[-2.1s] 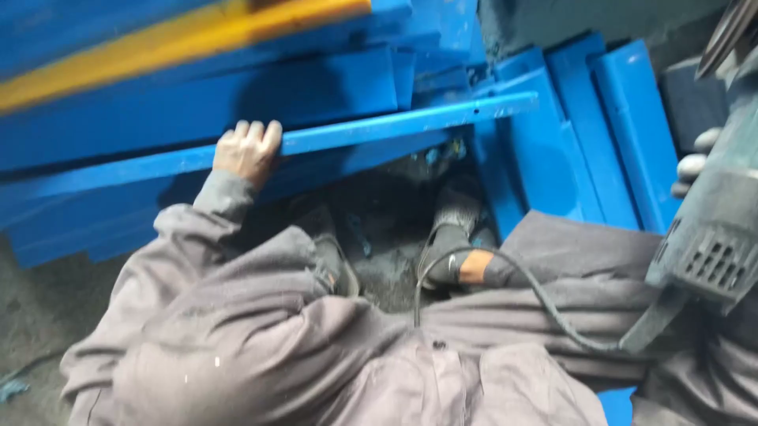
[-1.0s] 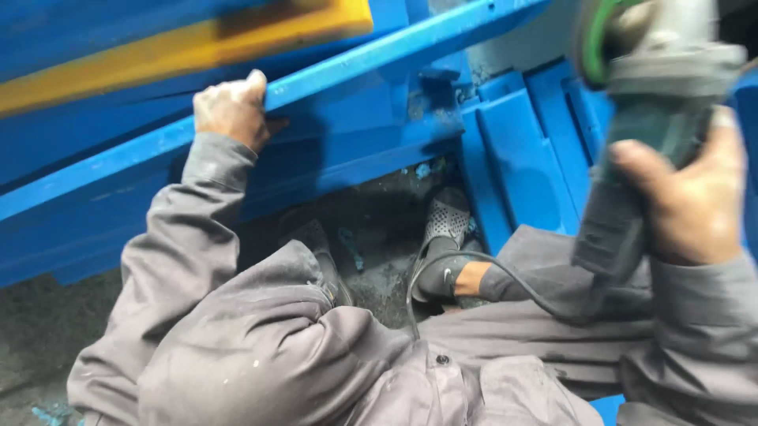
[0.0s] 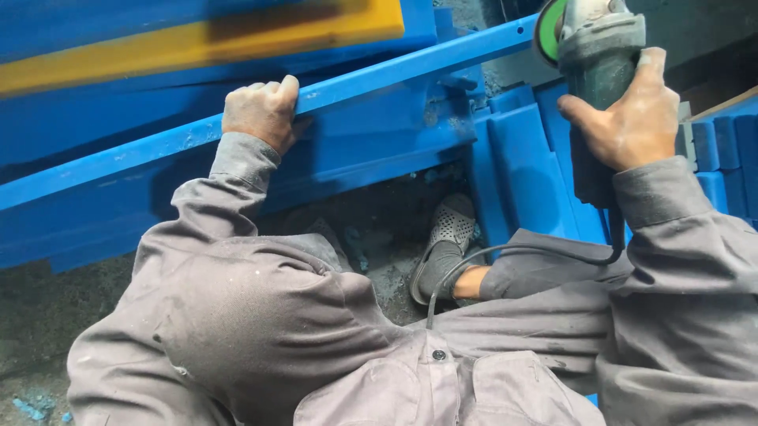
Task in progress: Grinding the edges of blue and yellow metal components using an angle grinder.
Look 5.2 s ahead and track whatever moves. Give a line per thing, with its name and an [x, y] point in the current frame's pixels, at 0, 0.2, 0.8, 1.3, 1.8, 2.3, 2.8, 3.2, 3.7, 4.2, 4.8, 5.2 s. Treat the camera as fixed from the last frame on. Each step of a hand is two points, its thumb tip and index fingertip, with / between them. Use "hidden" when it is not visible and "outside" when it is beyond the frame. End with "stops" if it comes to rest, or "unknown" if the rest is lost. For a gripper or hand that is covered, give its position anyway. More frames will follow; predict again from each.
angle grinder with green disc: [600, 73] [476, 80] [553, 67] [534, 68] [618, 55] [605, 57] [666, 46] [700, 68] [656, 85] [547, 98] [312, 136] [245, 151]
long blue panel: [296, 106] [295, 108] [297, 109] [317, 101] [320, 101] [313, 97] [308, 99] [281, 118] [348, 105] [369, 90] [361, 102] [369, 96]
left hand: [307, 121]/[287, 101] [308, 122]/[287, 101] [306, 120]/[286, 100] [316, 120]/[296, 103] [313, 121]/[291, 105] [312, 119]/[285, 106] [310, 119]/[285, 105] [249, 147]/[222, 126] [274, 141]/[243, 109] [173, 161]/[122, 149] [166, 157]/[136, 156] [146, 144]/[137, 148]
right hand: [553, 106]/[619, 72] [466, 126]/[519, 73] [511, 101]/[576, 60] [517, 118]/[571, 55] [597, 86]/[664, 27] [589, 84]/[647, 38] [629, 60]/[674, 54] [657, 95]/[745, 50] [627, 108]/[707, 62] [520, 127]/[579, 77] [316, 175]/[325, 108] [265, 191]/[255, 121]

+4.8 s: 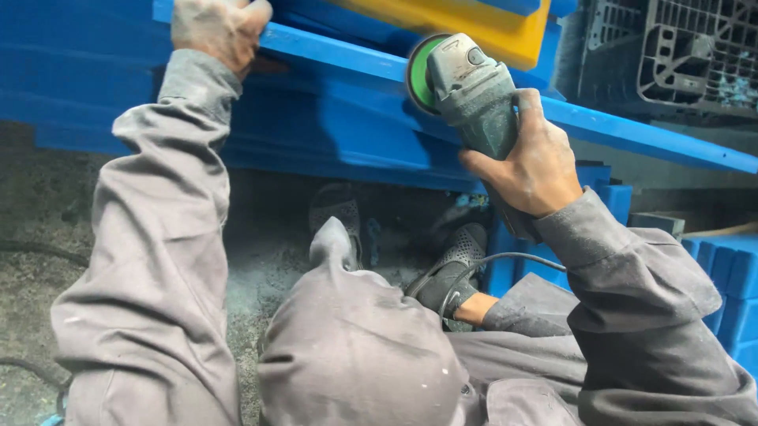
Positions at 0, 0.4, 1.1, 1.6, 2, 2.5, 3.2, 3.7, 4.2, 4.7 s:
angle grinder with green disc: [483, 118] [420, 98] [656, 181] [550, 136] [666, 182] [472, 128] [377, 110] [228, 90] [282, 81] [437, 135]
long blue panel: [497, 104] [508, 104] [458, 90] [453, 82] [459, 86] [506, 105] [454, 125] [432, 136] [420, 121] [446, 105]
left hand: [269, 50]/[245, 31] [252, 23]/[244, 22] [282, 50]/[260, 22] [260, 60]/[228, 28] [257, 63]/[223, 29] [265, 46]/[249, 41] [258, 79]/[228, 36] [248, 68]/[223, 34] [253, 79]/[219, 29] [261, 80]/[226, 27]
right hand: [466, 156]/[510, 99] [413, 147]/[451, 75] [620, 195]/[676, 183] [534, 175]/[589, 123] [625, 198]/[687, 182] [459, 169]/[497, 105] [369, 155]/[397, 86] [247, 146]/[244, 62] [292, 136]/[309, 58] [420, 182]/[457, 126]

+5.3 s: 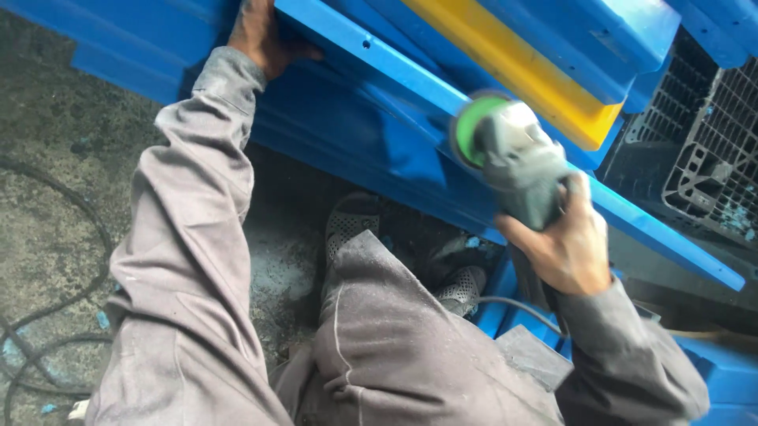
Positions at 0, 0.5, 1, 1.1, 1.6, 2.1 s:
angle grinder with green disc: [527, 183] [522, 169] [680, 372] outside outside outside
long blue panel: [521, 148] [519, 144] [540, 146] [554, 153] [543, 168] [543, 224]
left hand: [322, 56]/[304, 1] [317, 57]/[302, 6] [359, 43]/outside [399, 76]/[424, 28] [519, 177]/[535, 149] [506, 233]/[539, 197]
right hand: [502, 217]/[554, 180] [496, 209]/[549, 165] [680, 384]/[674, 375] [684, 425]/[675, 416] outside outside

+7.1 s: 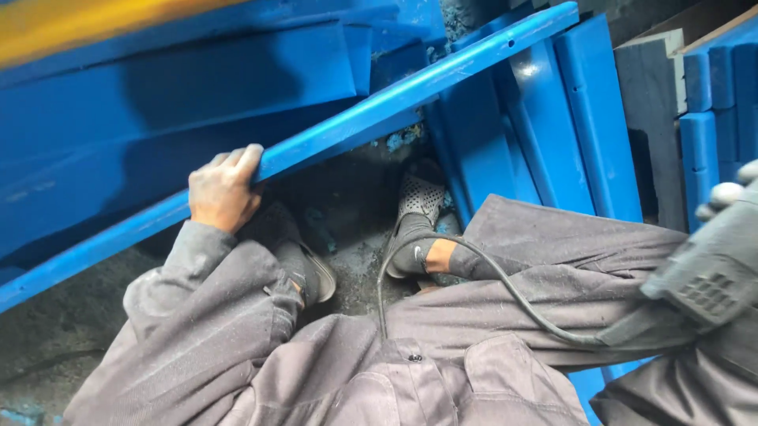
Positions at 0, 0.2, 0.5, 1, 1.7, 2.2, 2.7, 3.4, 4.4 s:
angle grinder with green disc: hidden [663, 166] [409, 141] [470, 107] [511, 88] [518, 91] [644, 69] [605, 106] [603, 125]
long blue panel: [290, 154] [283, 154] [271, 154] [281, 146] [286, 139] [294, 138] [307, 144] [405, 132] [330, 128]
left hand: [263, 176]/[258, 152] [258, 177]/[248, 159] [246, 177]/[238, 160] [260, 167]/[246, 154] [267, 163]/[253, 147] [272, 165]/[257, 149] [272, 172]/[257, 156] [322, 187]/[312, 166] [156, 211]/[137, 179]

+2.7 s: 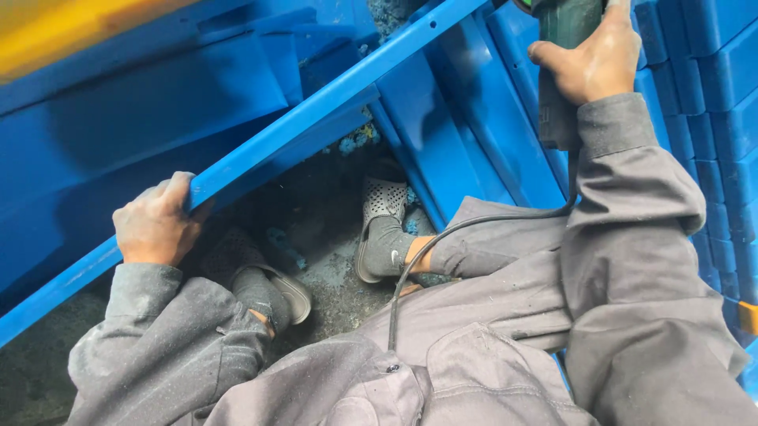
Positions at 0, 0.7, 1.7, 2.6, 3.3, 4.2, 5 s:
angle grinder with green disc: [566, 30] [519, 78] [513, 100] [329, 175] [361, 129] [393, 104] [596, 20]
long blue panel: [243, 163] [342, 133] [249, 146] [308, 103] [299, 109] [328, 93] [334, 82]
left hand: [211, 198]/[190, 185] [271, 203]/[253, 184] [81, 265]/[46, 236] [139, 217]/[95, 204] [142, 222]/[104, 208] [130, 222]/[102, 215] [141, 213]/[106, 203]
right hand: [535, 54]/outside [497, 122]/[538, 71] [480, 150]/[518, 84] [326, 220]/[337, 152] [356, 177]/[372, 104] [407, 156]/[425, 67] [563, 60]/[631, 9]

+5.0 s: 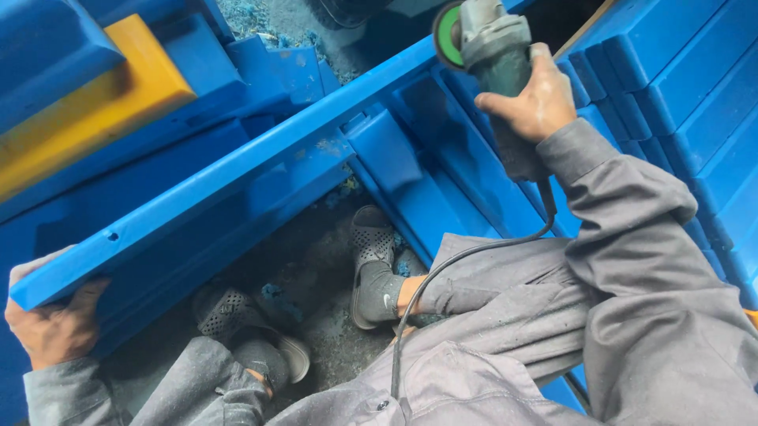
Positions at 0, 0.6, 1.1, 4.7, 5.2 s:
angle grinder with green disc: [501, 69] [484, 183] [459, 191] hidden hidden
long blue panel: [290, 140] [252, 223] [220, 248] hidden hidden
left hand: [108, 280]/[73, 274] [149, 289]/[103, 274] [150, 288]/[107, 278] [226, 182]/[161, 132] [218, 209]/[179, 131]
right hand: [481, 103]/[527, 58] [479, 204]/[478, 178] [459, 211]/[451, 175] unknown

